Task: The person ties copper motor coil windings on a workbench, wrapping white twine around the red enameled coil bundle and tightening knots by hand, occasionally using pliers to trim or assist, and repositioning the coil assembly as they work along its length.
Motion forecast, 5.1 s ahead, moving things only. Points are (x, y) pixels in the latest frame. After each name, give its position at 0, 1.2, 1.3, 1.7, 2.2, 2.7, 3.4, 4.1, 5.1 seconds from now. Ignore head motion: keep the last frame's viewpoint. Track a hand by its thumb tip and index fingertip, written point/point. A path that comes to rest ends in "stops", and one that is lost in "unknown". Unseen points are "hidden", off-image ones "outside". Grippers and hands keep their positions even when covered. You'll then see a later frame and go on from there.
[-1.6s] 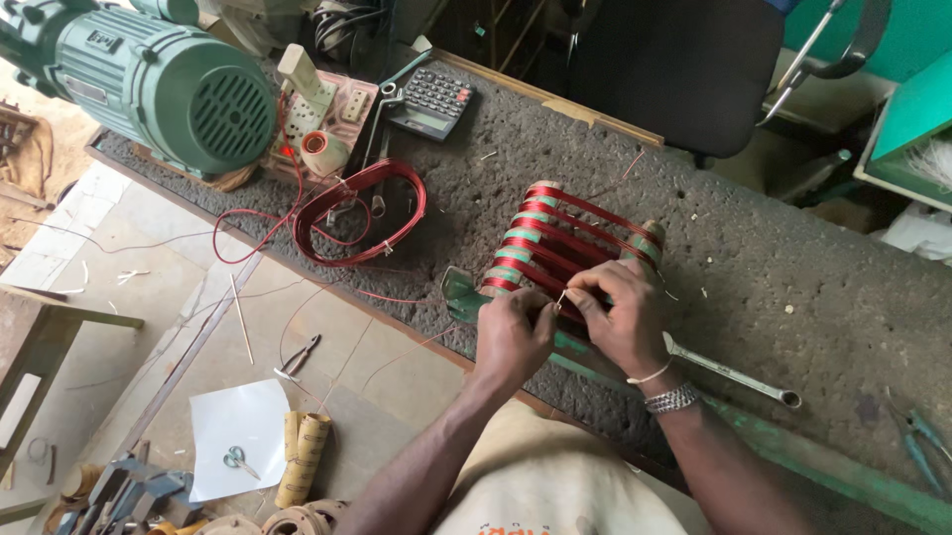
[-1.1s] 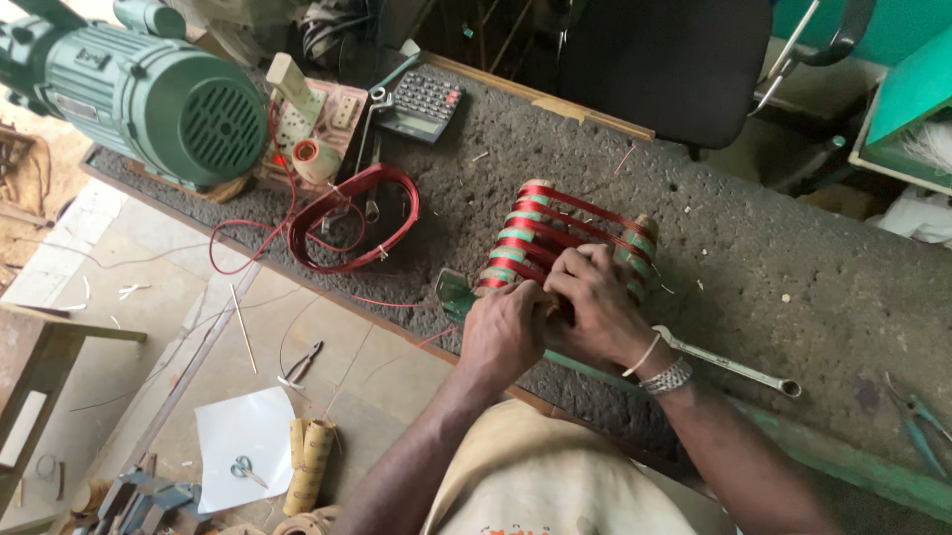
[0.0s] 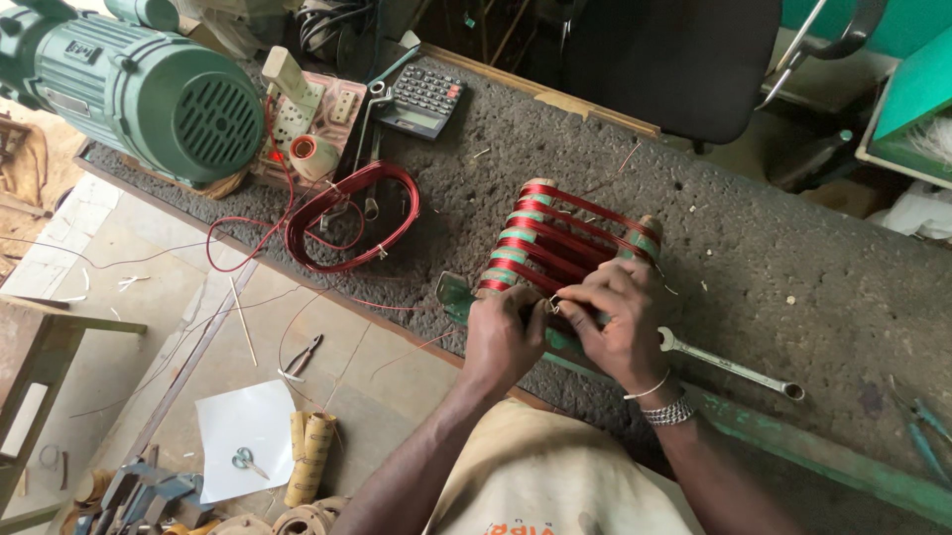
blue-handled cutting pliers: (922, 424) (922, 424) (922, 424) (922, 424) hidden hidden (606, 313) (613, 300) (756, 292)
white twine: (553, 305) (552, 310) (550, 309) (557, 306) hidden hidden (475, 360) (477, 353) (501, 351)
left hand: (544, 302)/(540, 301) (537, 310)/(535, 307) (537, 311)/(534, 310) (540, 318)/(537, 317) (558, 318)/(583, 302) (576, 291)/(574, 286) (534, 295)/(538, 296) (532, 272)/(538, 270) (558, 276)/(558, 275)
right hand: (561, 303)/(562, 293) (564, 312)/(566, 298) (555, 319)/(560, 302) (574, 292)/(585, 296) (802, 326)/(822, 294) unknown

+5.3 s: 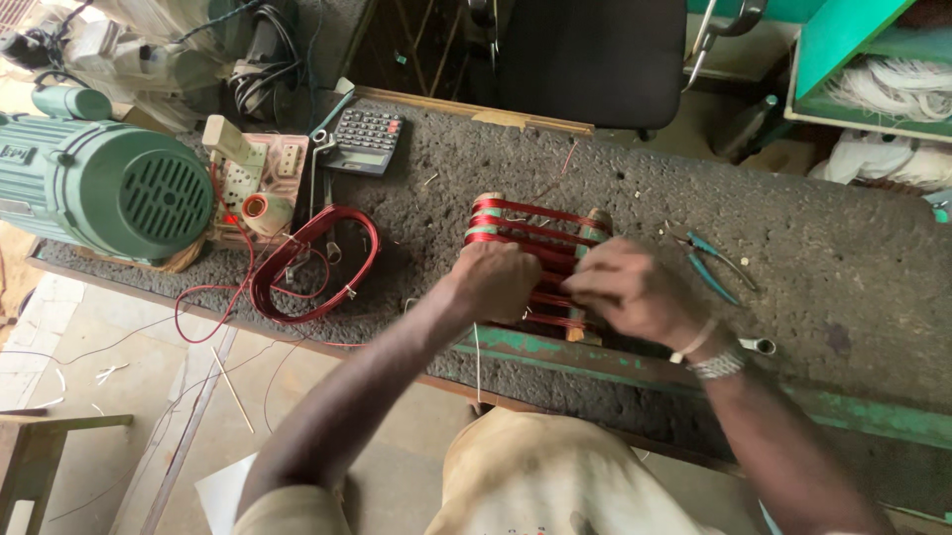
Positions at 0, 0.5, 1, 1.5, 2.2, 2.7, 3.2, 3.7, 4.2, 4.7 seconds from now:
white twine: (478, 349) (468, 343) (548, 279) (474, 342) (466, 335) (546, 284) (545, 280) (522, 290) (529, 290) (540, 286)
left hand: (518, 289)/(515, 291) (514, 286)/(504, 286) (514, 302)/(510, 300) (532, 306)/(539, 291) (511, 285)/(509, 274) (530, 282)/(525, 284) (539, 284)/(537, 283) (520, 289)/(515, 293) (524, 288)/(516, 290) (536, 279)/(530, 277)
right hand: (577, 300)/(569, 288) (533, 291)/(538, 281) (560, 265)/(563, 257) (569, 300)/(560, 289) (544, 291)/(546, 283) (547, 269)/(553, 254) (549, 288)/(551, 263) (533, 297)/(527, 283) (533, 292)/(537, 280) (548, 295)/(551, 288)

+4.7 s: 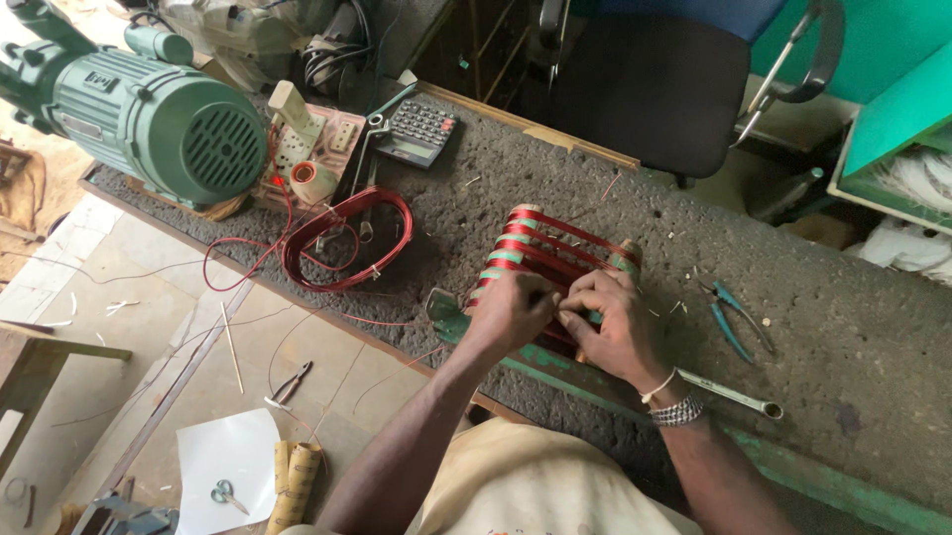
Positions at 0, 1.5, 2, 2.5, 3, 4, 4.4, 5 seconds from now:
blue-handled cutting pliers: (727, 309) (727, 309) (723, 319) (609, 317) (584, 311) (755, 316) stops
white twine: (558, 305) (561, 299) (473, 362) (471, 357) (468, 367) (505, 351) (489, 350) (488, 330)
left hand: (555, 297)/(549, 294) (540, 305)/(536, 303) (538, 305)/(539, 304) (545, 301)/(530, 296) (535, 301)/(537, 297) (585, 291)/(592, 273) (544, 273)/(539, 275) (548, 277)/(536, 272)
right hand: (564, 315)/(569, 308) (614, 294)/(630, 296) (714, 345)/(729, 346) (662, 346)/(639, 314) (631, 334)/(618, 308) (605, 297)/(614, 289) (649, 296)/(660, 288) (561, 286)/(562, 281)

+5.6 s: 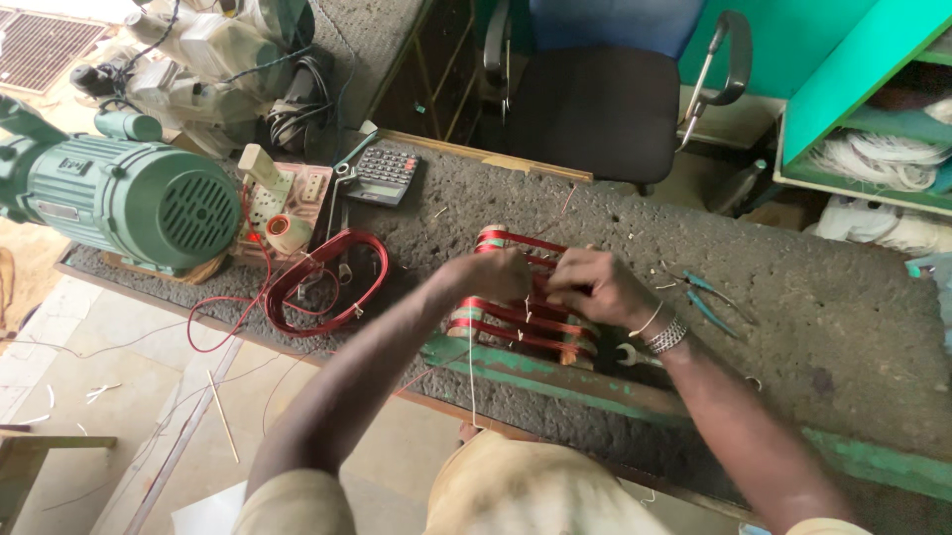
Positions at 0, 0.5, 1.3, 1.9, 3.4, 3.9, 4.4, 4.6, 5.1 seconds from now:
white twine: (472, 357) (468, 354) (528, 288) (467, 405) (473, 406) (472, 400) (473, 403) stops
right hand: (548, 296)/(547, 289) (532, 307)/(532, 302) (531, 280)/(536, 272) (523, 309)/(525, 291) (531, 305)/(534, 297) (526, 309)/(535, 296) (530, 302)/(535, 292) (525, 306)/(524, 294) (531, 307)/(532, 297)

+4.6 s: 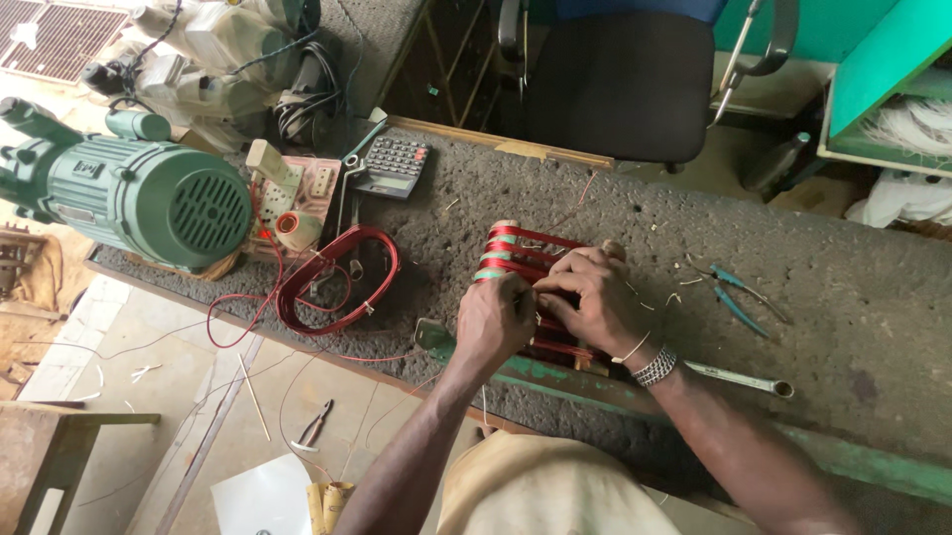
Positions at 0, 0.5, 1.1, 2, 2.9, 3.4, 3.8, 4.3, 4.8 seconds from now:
blue-handled cutting pliers: (732, 291) (732, 291) (732, 291) (730, 284) (582, 294) (574, 297) (686, 258) (709, 303) (709, 303)
white twine: (485, 404) (484, 408) (481, 403) (486, 377) (484, 369) (483, 370) (481, 355) (505, 348) (499, 349)
left hand: (532, 293)/(526, 295) (536, 299)/(531, 296) (532, 294)/(525, 295) (551, 298)/(551, 296) (535, 285)/(531, 283) (531, 285)/(535, 284) (542, 258)/(547, 241) (573, 266)/(580, 246) (547, 254)/(541, 263)
right hand: (540, 303)/(539, 290) (546, 302)/(548, 293) (548, 299)/(548, 294) (720, 317)/(744, 300) (632, 318)/(612, 287) (622, 312)/(606, 298) (702, 292)/(699, 274) (585, 276)/(585, 267) (623, 271)/(628, 252)

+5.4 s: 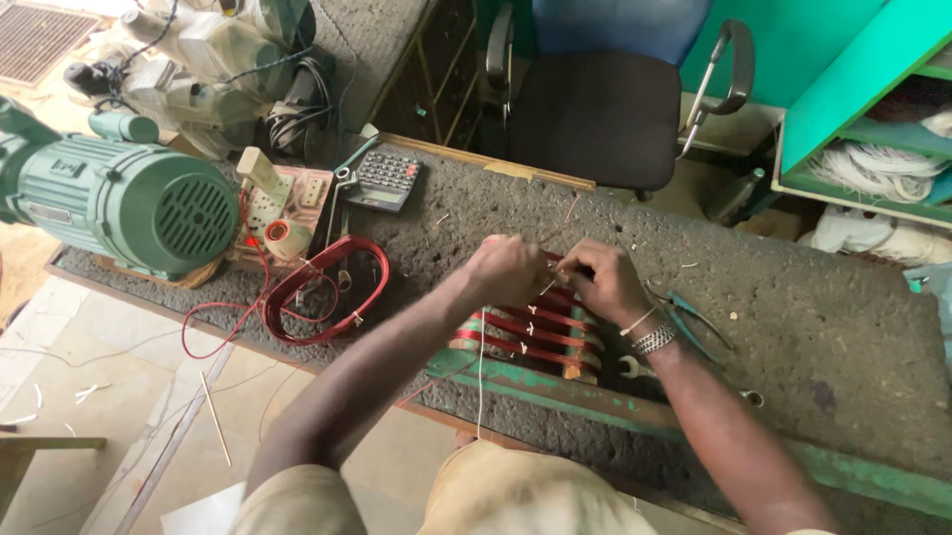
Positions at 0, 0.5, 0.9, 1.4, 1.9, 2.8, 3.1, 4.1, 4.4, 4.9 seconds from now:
white twine: (482, 357) (480, 353) (477, 348) (477, 402) (475, 420) (473, 402) (473, 403) (476, 413) (475, 413) (474, 403)
left hand: (541, 278)/(520, 282) (538, 290)/(533, 286) (533, 292)/(518, 292) (543, 286)/(543, 281) (533, 287)/(527, 290) (536, 292)/(539, 284) (536, 285)/(537, 275) (533, 281)/(528, 282) stops
right hand: (557, 277)/(559, 272) (563, 287)/(558, 279) (545, 297)/(545, 291) (550, 284)/(554, 281) (542, 295)/(536, 278) (535, 309)/(546, 280) (542, 293)/(548, 281) (544, 288)/(545, 275) (543, 291)/(545, 283) (542, 281)/(554, 277)

